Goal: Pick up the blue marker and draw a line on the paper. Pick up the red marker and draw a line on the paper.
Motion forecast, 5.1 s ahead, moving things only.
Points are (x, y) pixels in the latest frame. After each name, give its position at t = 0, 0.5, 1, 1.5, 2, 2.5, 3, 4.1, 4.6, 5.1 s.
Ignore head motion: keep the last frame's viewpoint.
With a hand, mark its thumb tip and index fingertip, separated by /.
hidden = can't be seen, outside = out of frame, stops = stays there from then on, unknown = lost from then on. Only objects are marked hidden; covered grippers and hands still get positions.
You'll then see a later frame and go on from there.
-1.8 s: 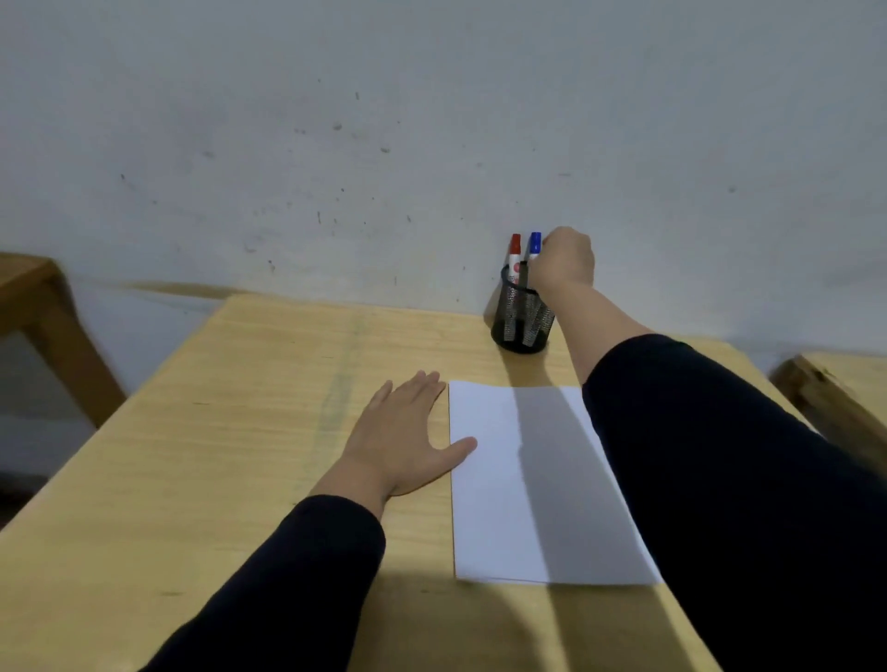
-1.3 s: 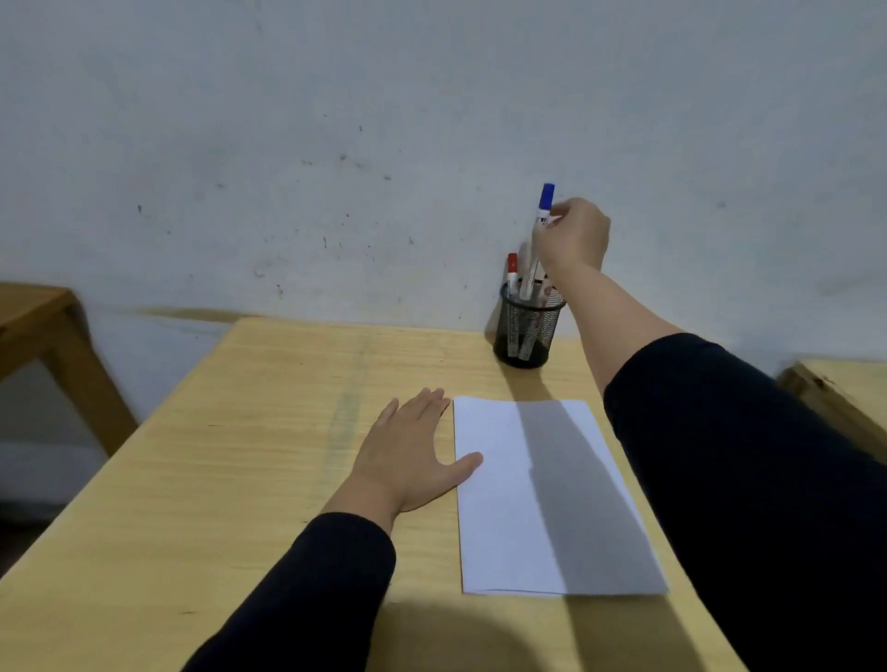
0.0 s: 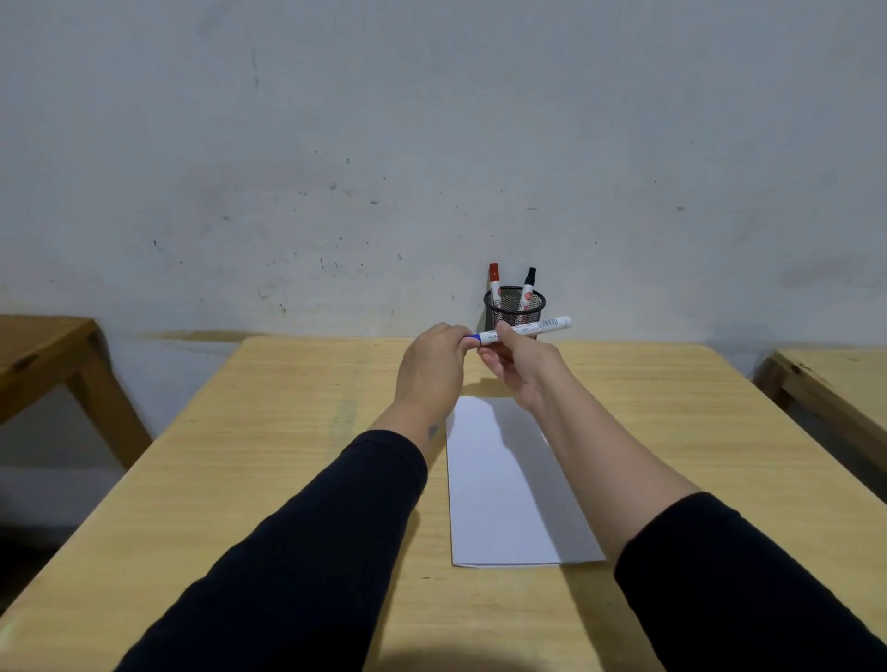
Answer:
blue marker: (521, 330) (550, 335) (523, 344) (482, 359) (520, 337) (549, 339) (539, 318) (527, 239) (507, 300) (509, 301)
blue marker cap: (474, 338) (459, 369) (468, 375) (468, 375) (468, 375) (468, 357) (473, 322) (530, 187) (506, 271) (509, 272)
left hand: (466, 333)/(472, 348) (454, 378)/(464, 379) (454, 396)/(432, 363) (456, 411)/(430, 367) (456, 403)/(431, 366) (476, 363)/(479, 357) (481, 328)/(483, 319) (516, 301)/(472, 269) (531, 322)/(505, 291) (516, 324)/(499, 293)
right hand: (496, 326)/(486, 334) (527, 329)/(521, 346) (490, 338)/(482, 339) (455, 364)/(457, 388) (498, 333)/(482, 346) (525, 338)/(529, 335) (509, 318)/(508, 318) (530, 201)/(532, 197) (510, 282)/(516, 276) (507, 288)/(502, 290)

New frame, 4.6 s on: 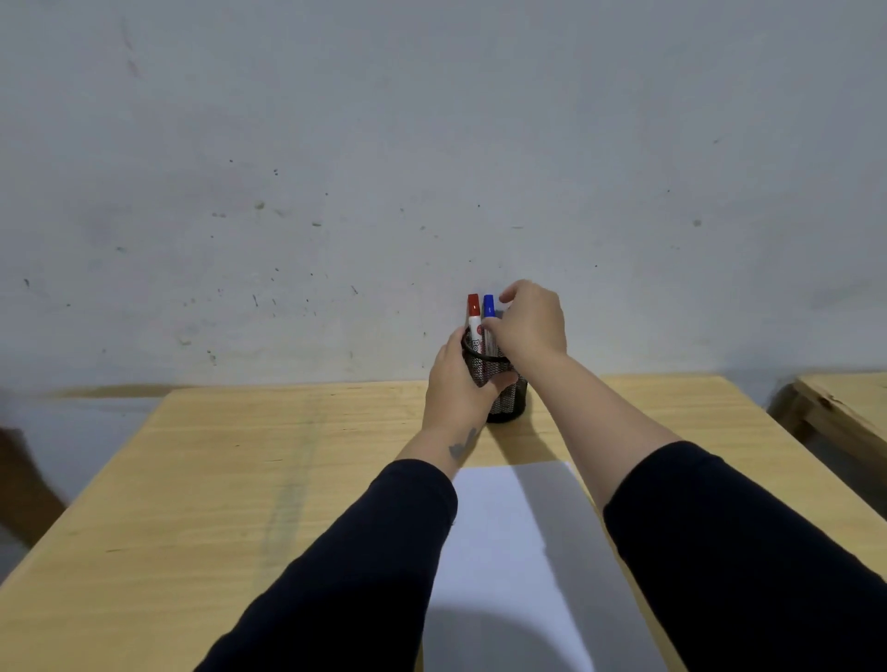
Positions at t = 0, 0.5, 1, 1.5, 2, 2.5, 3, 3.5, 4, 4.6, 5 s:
red marker: (475, 337) (474, 332) (504, 268) (483, 359) (517, 388) (531, 364) (508, 406) (479, 421) (469, 420) (540, 392) (545, 369)
red marker cap: (473, 303) (472, 304) (511, 190) (457, 346) (451, 403) (410, 433) (410, 446) (409, 457) (409, 457) (434, 412) (453, 378)
left hand: (521, 371)/(487, 328) (502, 371)/(480, 331) (494, 334)/(454, 311) (452, 345)/(454, 333) (440, 405)/(457, 398) (409, 429)/(413, 426) (415, 442)/(394, 409) (428, 490)/(384, 435) (427, 491)/(384, 433) (417, 453)/(422, 430) (443, 383)/(443, 372)
right hand: (493, 318)/(500, 308) (489, 324)/(484, 328) (512, 216)/(506, 198) (473, 351)/(477, 335) (482, 388)/(471, 396) (504, 371)/(493, 379) (472, 403)/(472, 419) (441, 429)/(439, 460) (434, 435)/(433, 465) (497, 399)/(493, 406) (499, 380)/(502, 376)

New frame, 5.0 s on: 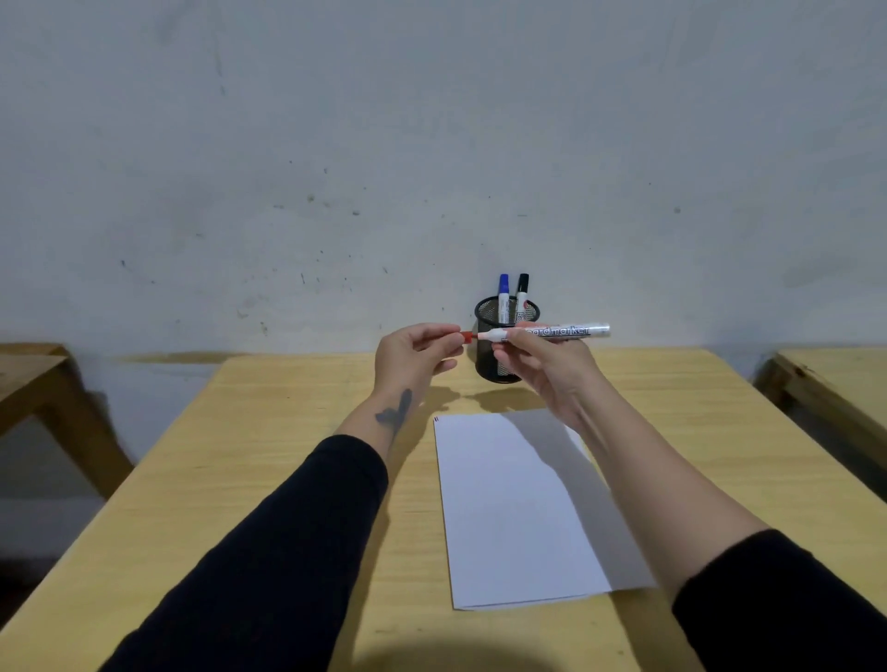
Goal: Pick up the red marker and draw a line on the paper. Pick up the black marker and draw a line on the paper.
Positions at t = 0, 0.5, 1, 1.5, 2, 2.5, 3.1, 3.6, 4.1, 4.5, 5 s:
red marker: (543, 331) (541, 343) (506, 293) (507, 258) (486, 314) stops
black marker: (520, 310) (520, 310) (520, 310) (520, 310) (520, 306) (520, 301) (530, 268) (510, 299) (531, 321) (527, 319) (525, 312)
red marker cap: (467, 335) (478, 351) (485, 292) (511, 203) (484, 282) stops
black marker cap: (523, 283) (523, 283) (523, 283) (523, 283) (522, 280) (522, 277) (525, 227) (483, 278) (475, 322) (468, 332) (442, 378)
left hand: (458, 339)/(459, 331) (477, 354)/(479, 350) (482, 292)/(484, 288) (519, 334)/(470, 300) (519, 340)/(493, 311) (518, 343)/(493, 310) (498, 292)/(458, 254) (487, 283)/(493, 277) (471, 320)/(481, 318) (466, 330)/(477, 335) (438, 391)/(448, 391)
right hand: (504, 334)/(507, 331) (499, 348)/(504, 344) (513, 308)/(510, 286) (507, 234)/(510, 225) (497, 290)/(503, 285) (517, 288)/(525, 288) (522, 247)/(521, 237) (503, 294)/(509, 288) (511, 312)/(504, 320) (514, 312)/(506, 313) (512, 309)/(507, 311)

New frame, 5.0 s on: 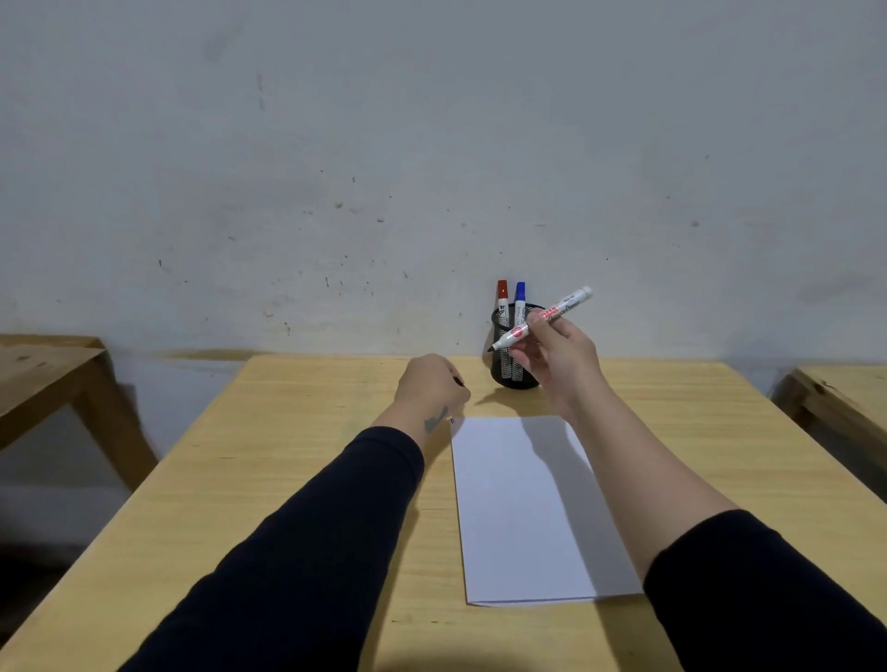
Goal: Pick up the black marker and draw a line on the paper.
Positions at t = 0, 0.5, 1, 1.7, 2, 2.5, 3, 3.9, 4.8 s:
black marker: (542, 319) (541, 368) (499, 379) (506, 378) (548, 354) (570, 352) (570, 318) (557, 327) (541, 269)
black marker cap: (459, 381) (459, 402) (459, 402) (459, 402) (459, 402) (475, 355) (494, 318) (492, 328) (551, 224)
left hand: (454, 393)/(464, 394) (469, 396)/(444, 377) (467, 435)/(429, 390) (468, 435)/(430, 391) (472, 410)/(444, 364) (475, 360)/(478, 349) (491, 322)/(498, 310) (493, 332)/(495, 326) (539, 344)/(482, 306)
right hand: (529, 315)/(524, 317) (514, 349)/(517, 363) (463, 376)/(471, 403) (474, 378)/(470, 398) (518, 350)/(507, 363) (543, 351)/(547, 347) (537, 315)/(538, 313) (523, 325)/(521, 324) (539, 257)/(547, 238)

